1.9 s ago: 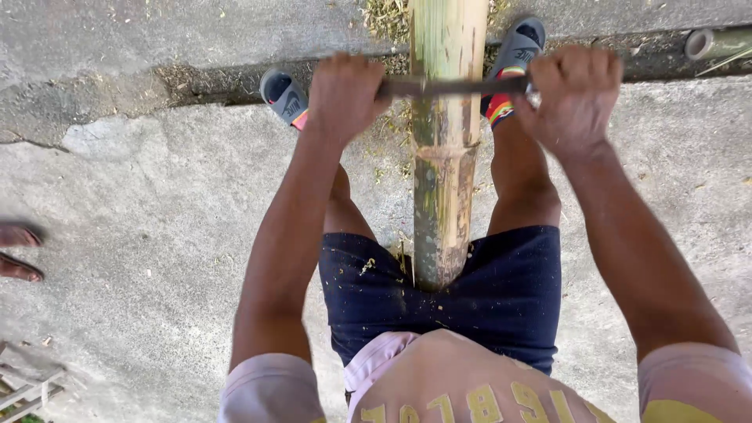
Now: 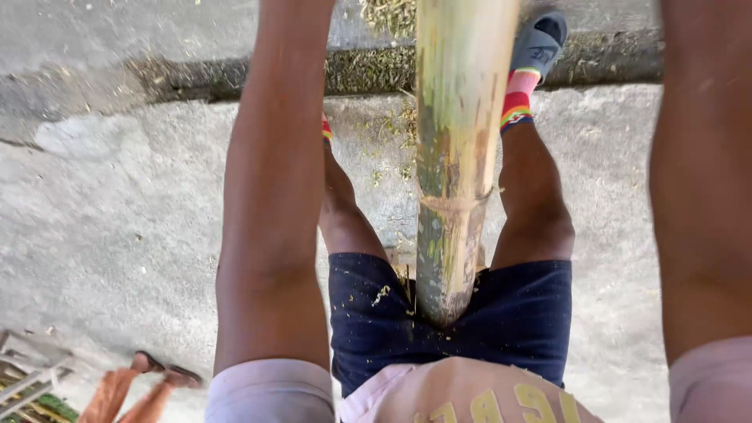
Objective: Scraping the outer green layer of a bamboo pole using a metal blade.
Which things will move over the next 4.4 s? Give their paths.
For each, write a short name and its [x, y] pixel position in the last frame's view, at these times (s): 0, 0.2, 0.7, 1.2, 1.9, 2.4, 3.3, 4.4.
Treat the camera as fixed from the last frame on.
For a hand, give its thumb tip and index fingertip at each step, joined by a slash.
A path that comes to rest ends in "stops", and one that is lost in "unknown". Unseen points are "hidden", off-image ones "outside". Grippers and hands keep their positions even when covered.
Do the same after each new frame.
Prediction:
long metal machete with dark handle: hidden [458, 127] [466, 93] [468, 114] [454, 90] [442, 71] [453, 82] [440, 147]
left hand: [370, 62]/[356, 60] [374, 123]/[360, 124] [375, 92]/[361, 86] [373, 111]/[362, 110] outside [358, 67]/[345, 65] [370, 73]/[359, 80] [379, 134]/[374, 139]
right hand: [556, 7]/[570, 2] [534, 98]/[551, 115] [537, 86]/[545, 87] [519, 90]/[552, 106] unknown

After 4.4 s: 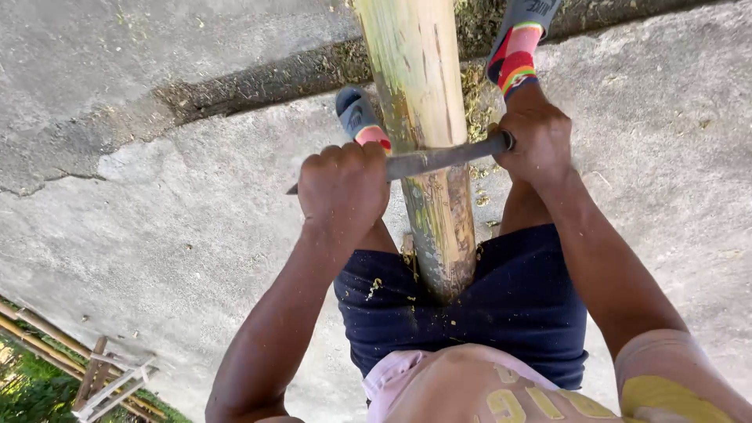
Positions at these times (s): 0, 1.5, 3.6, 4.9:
long metal machete with dark handle: [432, 160] [440, 42] [477, 128] outside
left hand: [364, 156]/[359, 162] [352, 56]/[343, 53] [391, 130]/[381, 137] unknown
right hand: [496, 115]/[509, 130] [519, 29]/[537, 35] [571, 87]/[602, 118] outside

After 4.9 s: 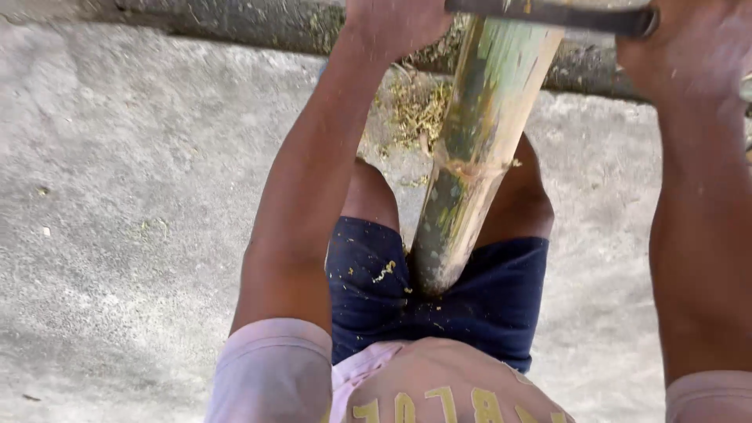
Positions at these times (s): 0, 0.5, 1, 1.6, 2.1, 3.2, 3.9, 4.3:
long metal machete with dark handle: [552, 14] [542, 41] [529, 72] [514, 131] [487, 242] [459, 240] [469, 209] [479, 124]

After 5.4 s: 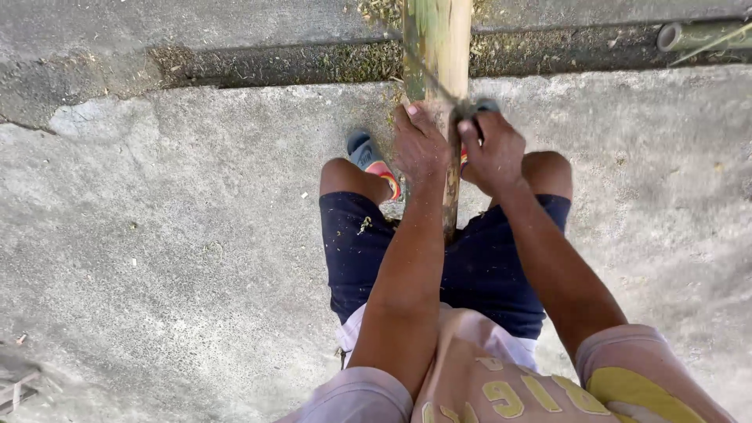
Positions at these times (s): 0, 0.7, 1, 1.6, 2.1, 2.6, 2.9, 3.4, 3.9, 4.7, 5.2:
long metal machete with dark handle: [447, 94] [443, 140] [448, 123] [436, 155] [449, 157] [455, 133] [459, 132] [448, 153] [457, 125] [434, 168] [455, 116]
left hand: [413, 101]/[402, 102] [414, 123]/[404, 122] [408, 113]/[401, 116] [412, 140]/[410, 147] [411, 144]/[411, 149] [407, 146]/[405, 154] [411, 143]/[403, 151] [408, 143]/[409, 152] [409, 149]/[405, 154] [408, 144]/[411, 154] [413, 148]/[411, 155]
right hand: [464, 118]/[474, 121] [465, 161]/[480, 174] [471, 156]/[481, 175] [470, 163]/[475, 176] [467, 175]/[478, 186] [470, 170]/[474, 183] [474, 176]/[477, 185] [471, 178]/[474, 191] [479, 162]/[475, 178] [466, 178]/[472, 187] [477, 157]/[485, 171]

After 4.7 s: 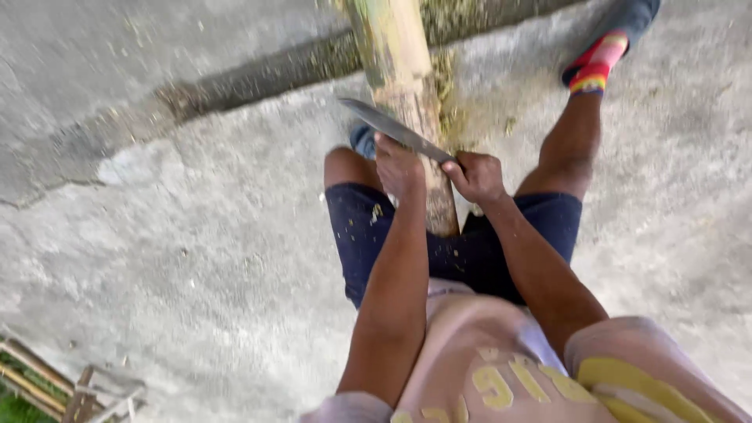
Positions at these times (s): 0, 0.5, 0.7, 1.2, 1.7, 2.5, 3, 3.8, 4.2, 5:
long metal machete with dark handle: [421, 145] [426, 87] [416, 113] [410, 92] [406, 90] [412, 112] [417, 112] [417, 31] [396, 58] [433, 24]
right hand: [454, 148]/[466, 156] [456, 126]/[472, 137] [438, 125]/[462, 134] [435, 121]/[452, 129] [431, 118]/[452, 126] [445, 124]/[462, 134] [448, 129]/[461, 141] [437, 43]/[447, 60] [434, 57]/[453, 67] [444, 40]/[456, 56]

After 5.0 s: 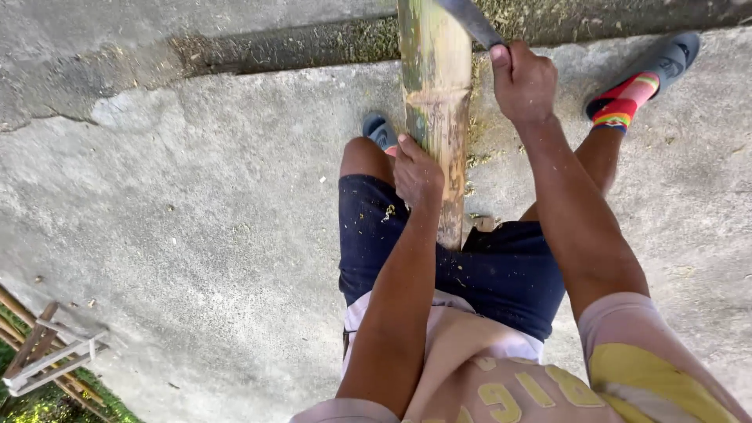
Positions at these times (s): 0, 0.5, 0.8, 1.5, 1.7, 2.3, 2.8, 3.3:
long metal machete with dark handle: [484, 32] [433, 57] [447, 37] [441, 64] [439, 72] [435, 88] [478, 28] [453, 55]
right hand: [492, 51]/[498, 69] [466, 72]/[482, 75] [468, 54]/[494, 62] [491, 27]/[501, 29] [464, 70]/[485, 62] [464, 81]/[487, 85] [484, 53]/[490, 55] [480, 73]/[498, 83]

